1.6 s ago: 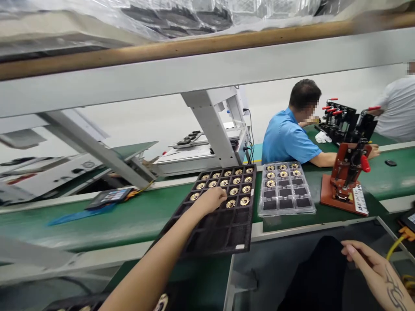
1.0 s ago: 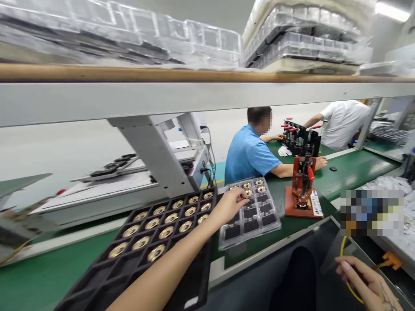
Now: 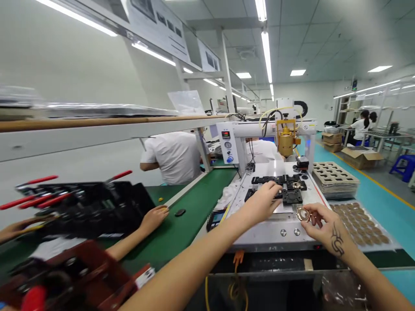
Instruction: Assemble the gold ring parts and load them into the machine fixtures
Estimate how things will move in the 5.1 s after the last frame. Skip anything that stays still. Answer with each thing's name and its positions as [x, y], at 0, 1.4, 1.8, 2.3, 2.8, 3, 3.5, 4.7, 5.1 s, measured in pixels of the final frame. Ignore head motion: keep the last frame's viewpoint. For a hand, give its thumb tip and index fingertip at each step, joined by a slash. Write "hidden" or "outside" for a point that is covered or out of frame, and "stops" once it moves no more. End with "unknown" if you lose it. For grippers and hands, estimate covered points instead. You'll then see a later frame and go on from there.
rose-gold ring case: [303, 214] [294, 184] [294, 184] [293, 175] stops
rose-gold ring case: [296, 185] [260, 200] [268, 220] [281, 282] [276, 280] [272, 288] [269, 289] stops
clear plastic backing film: hidden hidden hidden hidden hidden hidden [283, 273] [275, 273] [280, 272]
left hand: [281, 202]/[285, 193] [263, 209]/[266, 203] [267, 231]/[272, 219] [279, 297]/[284, 282] [276, 295]/[280, 276] [272, 303]/[279, 282] [266, 309]/[274, 290] [265, 304]/[273, 288] [263, 303]/[271, 286]
right hand: [303, 222]/[301, 211] [294, 187]/[294, 187] [294, 184]/[295, 184] [329, 238]/[336, 238] [283, 264]/[277, 263] [280, 273]/[277, 268] [286, 291]/[280, 294] [277, 276]/[270, 273] [295, 265]/[291, 268]

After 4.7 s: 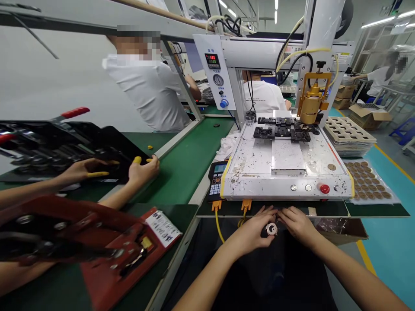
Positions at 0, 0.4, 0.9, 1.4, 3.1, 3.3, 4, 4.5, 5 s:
rose-gold ring case: [271, 229] [271, 228] [274, 228] [267, 228] [273, 254] [278, 244] [265, 250] [266, 253] [266, 253]
small brown disc: hidden hidden hidden hidden hidden [324, 226] [281, 242] [268, 253] [267, 254]
left hand: [270, 238]/[278, 228] [269, 238]/[276, 227] [272, 239]/[278, 228] [265, 237]/[272, 226] [275, 263]/[275, 247] [284, 252]/[278, 236] [259, 249]/[265, 235] [259, 255]/[267, 237] [261, 256]/[268, 237]
right hand: [281, 219]/[274, 217] [304, 216]/[298, 217] [293, 202]/[289, 203] [273, 217]/[271, 216] unknown

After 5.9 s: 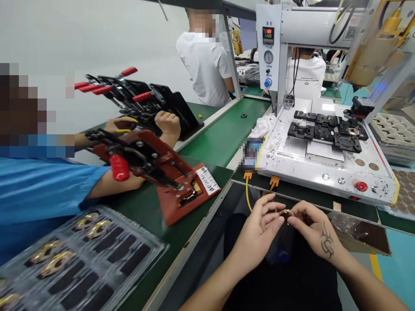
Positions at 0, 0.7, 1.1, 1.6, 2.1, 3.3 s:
rose-gold ring case: [286, 214] [262, 218] [231, 190] [210, 188] [194, 188] [94, 243]
rose-gold ring case: [188, 195] [188, 195] [188, 195] [188, 195] [174, 201] [63, 284]
small brown disc: [287, 214] [260, 219] [230, 191] [209, 189] [193, 188] hidden
red-handled toggle press lever: [119, 168] [119, 168] [105, 177] [63, 102] [63, 102] [50, 180]
left hand: [283, 219]/[278, 199] [255, 220]/[256, 217] [139, 166]/[122, 197] [137, 189]/[134, 198] [176, 209]/[174, 206] outside/[46, 280]
right hand: [288, 218]/[289, 220] [267, 223]/[252, 212] [232, 200]/[225, 188] [208, 195]/[204, 188] [193, 196]/[190, 191] [112, 204]/[75, 200]

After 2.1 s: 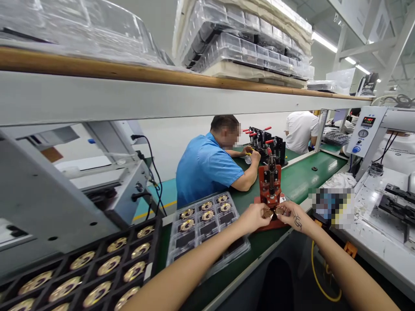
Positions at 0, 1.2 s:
rose-gold ring case: [280, 210] [267, 217]
rose-gold ring case: [267, 213] [239, 230]
red-handled toggle press lever: [272, 149] [271, 182]
left hand: [271, 219]/[269, 216] [244, 232]/[242, 223]
right hand: [279, 216]/[278, 210] [279, 201]/[268, 192]

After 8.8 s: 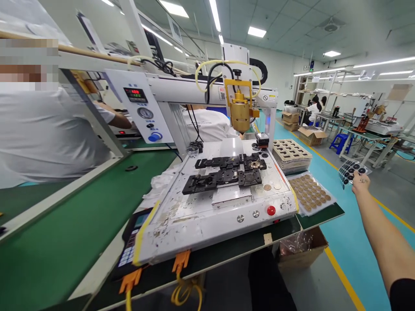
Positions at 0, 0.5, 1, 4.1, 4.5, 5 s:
rose-gold ring case: hidden hidden hidden hidden [156, 310] [279, 186]
clear sheet of brown discs: hidden [268, 282] [235, 283] [240, 254] stops

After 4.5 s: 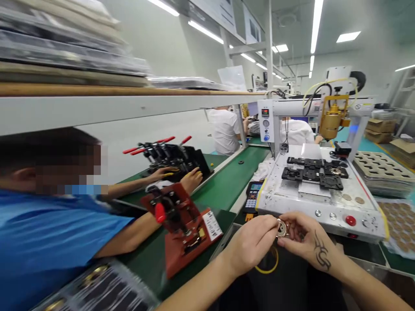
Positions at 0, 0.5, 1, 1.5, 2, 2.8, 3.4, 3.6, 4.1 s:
rose-gold ring case: [336, 171] [336, 171] [327, 162] [318, 152] [305, 172] [302, 227] [292, 245] [288, 253] [286, 260]
rose-gold ring case: [281, 228] [365, 193] [388, 183] [334, 170] [332, 169] [331, 162] stops
small brown disc: [346, 197] [346, 197] [346, 197] [346, 197] [346, 197] [347, 197] [316, 236] [304, 244] [299, 260]
left hand: [274, 236]/[285, 234] [334, 175]/[333, 168] [340, 168]/[336, 166] [327, 159]/[325, 155] [313, 178]/[315, 172] [308, 237]/[303, 220] [291, 242]/[295, 236] [284, 248]/[291, 241] [281, 257]/[288, 246]
right hand: [277, 242]/[277, 224] [358, 199]/[361, 191] [378, 188]/[379, 183] [331, 169]/[332, 169] [328, 169]/[331, 169] [344, 194]/[348, 195] [318, 235]/[315, 232] [306, 243]/[306, 241] [303, 255]/[309, 269]

